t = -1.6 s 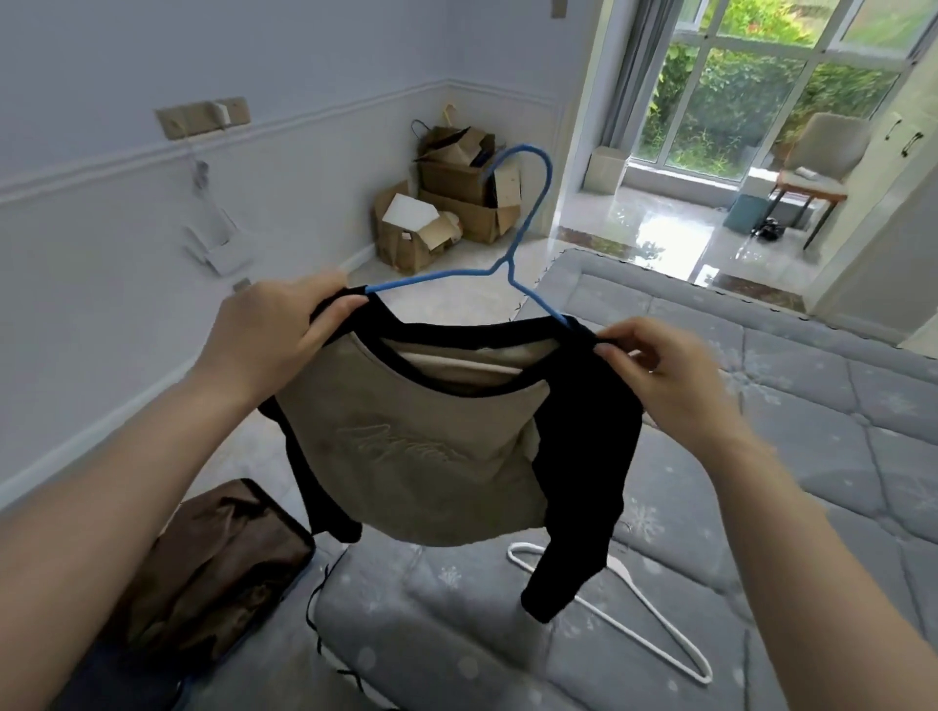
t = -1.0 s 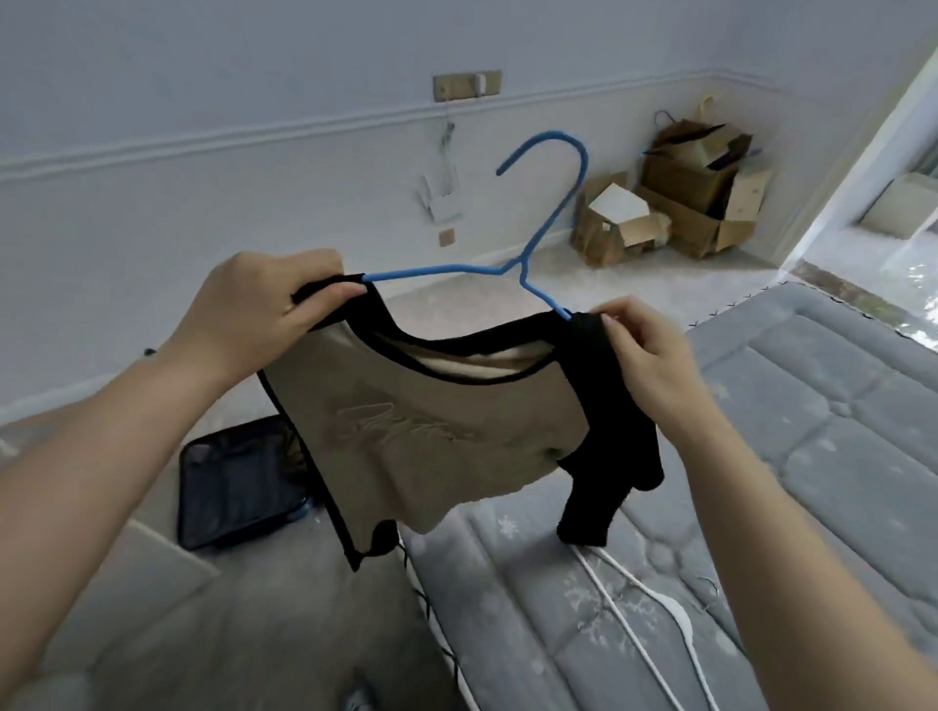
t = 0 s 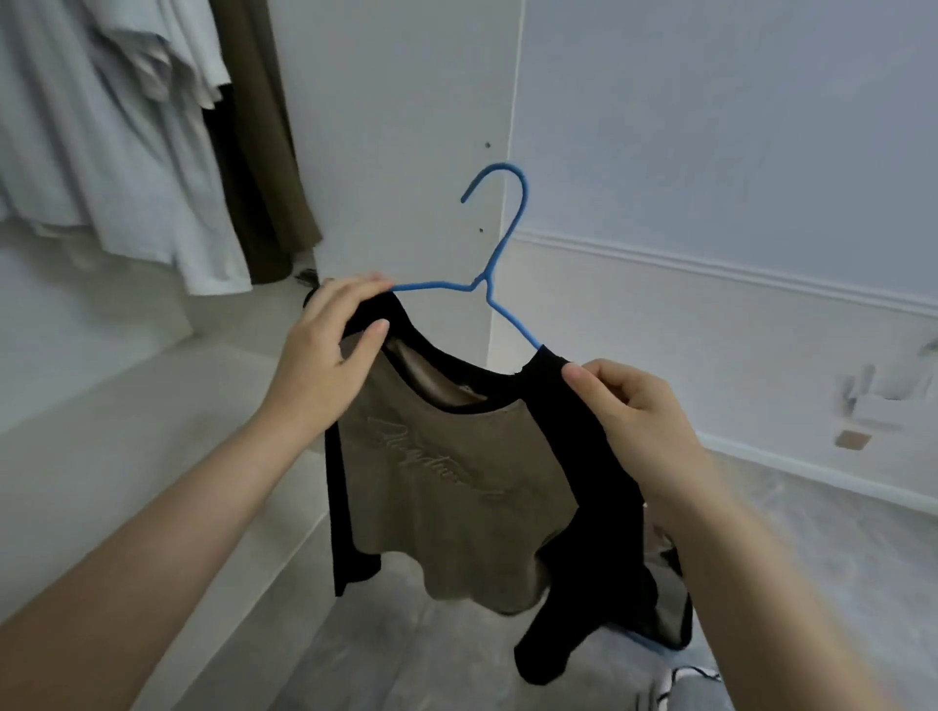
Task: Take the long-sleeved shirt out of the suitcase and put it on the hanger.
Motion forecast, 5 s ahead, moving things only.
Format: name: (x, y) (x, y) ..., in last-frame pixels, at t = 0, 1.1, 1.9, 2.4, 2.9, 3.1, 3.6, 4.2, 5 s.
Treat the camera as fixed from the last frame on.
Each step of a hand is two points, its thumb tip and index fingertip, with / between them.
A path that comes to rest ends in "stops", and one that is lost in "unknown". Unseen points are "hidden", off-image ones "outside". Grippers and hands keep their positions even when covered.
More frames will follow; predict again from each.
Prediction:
beige and black long-sleeved shirt: (476, 476) (225, 319) (38, 187) outside outside outside outside outside outside
blue wire hanger: (485, 281) (131, 25) outside outside outside outside outside outside hidden
left hand: (379, 321)/(389, 286) (177, 213)/(164, 177) outside outside outside outside outside outside (215, 243)/(229, 244)
right hand: (570, 362)/(566, 406) (233, 162)/(204, 158) outside outside outside outside outside (18, 43)/(24, 28) (259, 287)/(254, 273)

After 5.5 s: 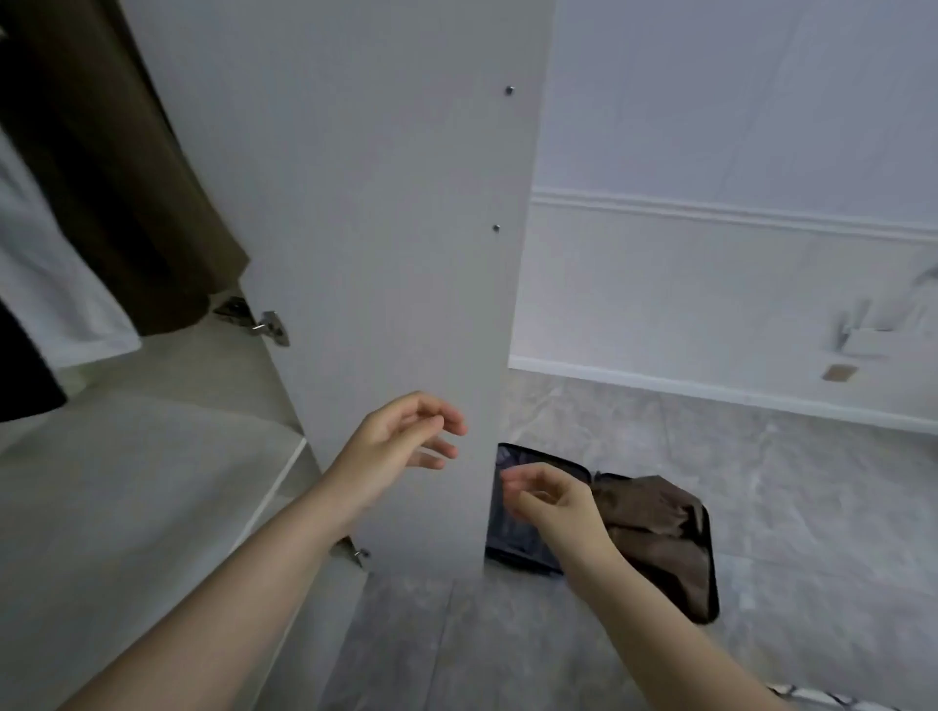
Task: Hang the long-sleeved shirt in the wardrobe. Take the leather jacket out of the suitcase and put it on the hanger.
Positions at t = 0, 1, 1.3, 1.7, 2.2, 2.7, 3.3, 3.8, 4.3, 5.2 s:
brown leather jacket: (657, 535) (657, 535) (657, 535) (657, 535) (657, 535) (657, 535) (645, 529) (648, 545) (650, 518) (699, 494)
left hand: (437, 421)/(455, 424) (701, 419)/(722, 428) (697, 416)/(719, 422) (726, 399)/(745, 403) (694, 408)/(709, 408) (615, 448)/(626, 446) (574, 505)/(582, 504) (563, 523)/(570, 523) (607, 480)/(609, 496) (736, 447)/(739, 453)
right hand: (514, 501)/(501, 484) (789, 499)/(783, 472) (785, 483)/(784, 449) (812, 442)/(808, 420) (772, 434)/(762, 415) (677, 475)/(664, 461) (600, 518)/(593, 521) (585, 528)/(582, 527) (608, 498)/(618, 491) (748, 482)/(752, 468)

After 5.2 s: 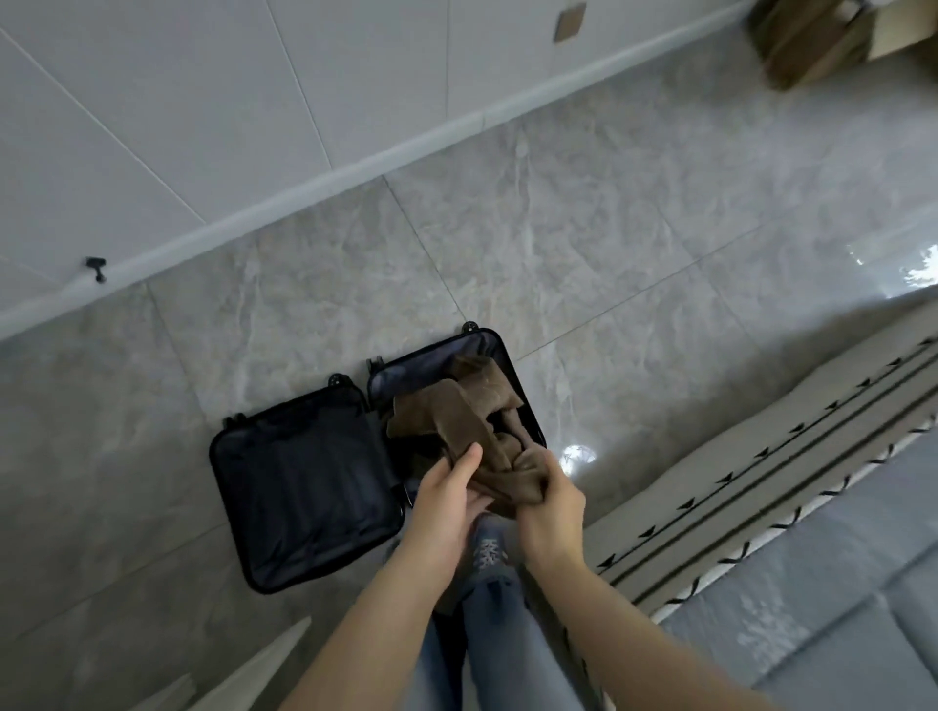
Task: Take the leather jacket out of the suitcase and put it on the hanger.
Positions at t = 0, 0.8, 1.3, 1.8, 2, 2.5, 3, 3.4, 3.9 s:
brown leather jacket: (469, 425) (638, 452) (833, 704) outside outside outside outside outside outside
left hand: (477, 449)/(487, 440) (552, 541)/(574, 437) unknown

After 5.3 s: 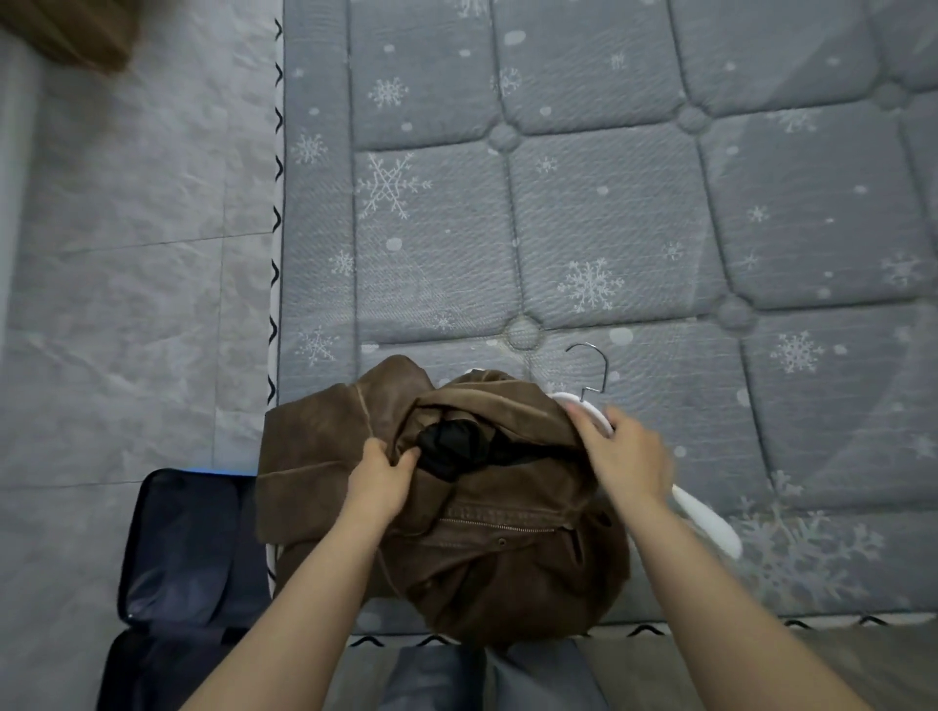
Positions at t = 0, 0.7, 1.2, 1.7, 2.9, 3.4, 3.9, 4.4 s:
brown leather jacket: (462, 506) (364, 585) (200, 663) outside outside outside outside outside
white hanger with metal hook: (598, 425) (468, 544) (287, 623) outside (53, 614) (25, 656) outside outside
left hand: (415, 445)/(393, 455) (196, 417)/(208, 384) outside outside unknown
right hand: (573, 402)/(600, 445) (511, 569)/(517, 620) (297, 657)/(322, 679) (54, 710)/outside (58, 588)/(78, 660) (1, 636)/(24, 649) outside/(165, 626) (147, 532)/(196, 650)

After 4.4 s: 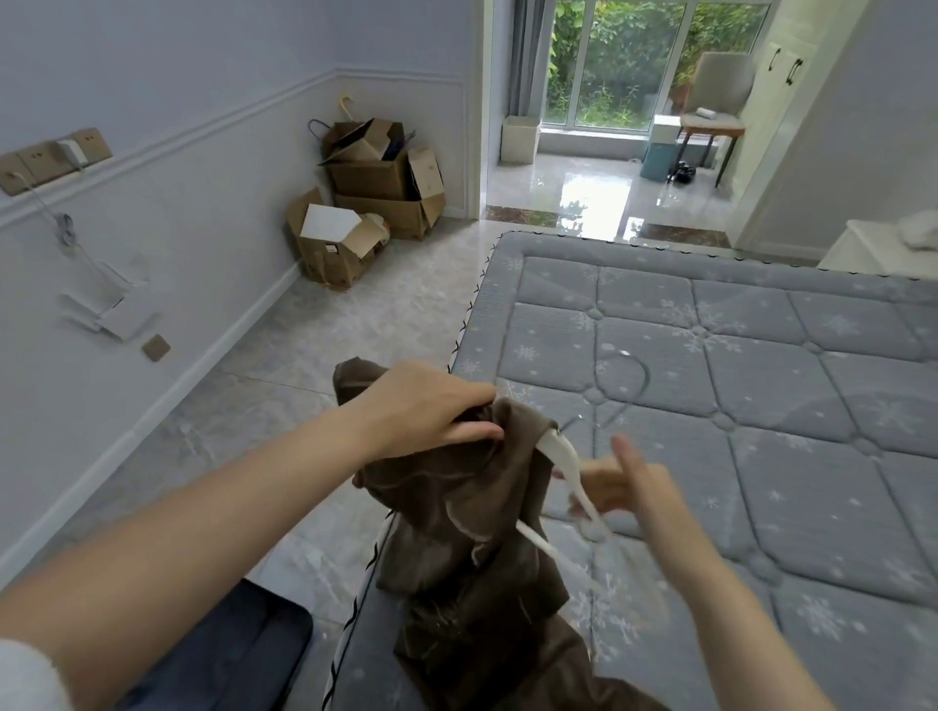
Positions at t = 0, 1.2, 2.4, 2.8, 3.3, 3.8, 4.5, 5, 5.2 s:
brown leather jacket: (469, 535) (485, 507) (534, 507) (499, 509) (457, 512) (461, 536) outside hidden hidden
white hanger with metal hook: (557, 462) (482, 285) (537, 334) (508, 340) (495, 340) (487, 345) outside hidden hidden
left hand: (502, 427)/(467, 411) (406, 304)/(424, 312) (463, 355)/(449, 347) (417, 352)/(417, 346) (412, 347)/(417, 342) (394, 356)/(394, 352) outside unknown
right hand: (608, 432)/(568, 488) (656, 492)/(647, 492) (692, 356)/(672, 362) (636, 402)/(674, 452) (546, 378)/(591, 365) (580, 382)/(580, 347) (444, 653)/(446, 582) unknown

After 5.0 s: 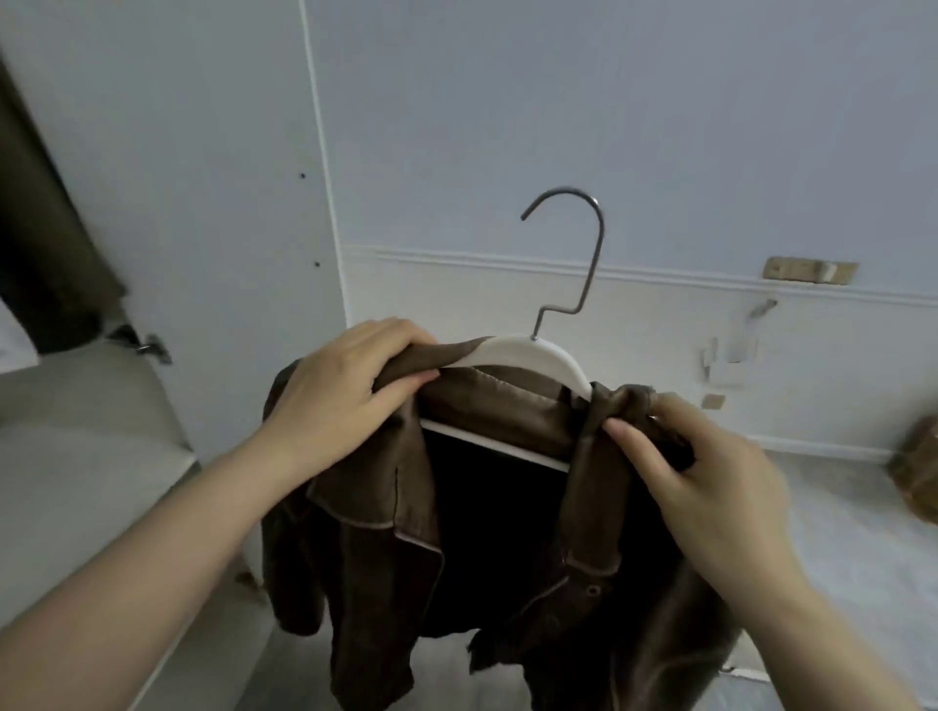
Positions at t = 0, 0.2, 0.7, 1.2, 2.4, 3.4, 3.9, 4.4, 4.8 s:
brown leather jacket: (491, 542) (345, 550) (138, 506) outside outside outside outside outside outside
white hanger with metal hook: (520, 364) (359, 356) (73, 315) outside hidden hidden hidden hidden hidden
left hand: (432, 367)/(439, 353) (279, 370)/(287, 358) outside/(6, 332) outside unknown
right hand: (611, 431)/(629, 447) (457, 407)/(482, 416) (204, 375)/(249, 391) outside unknown

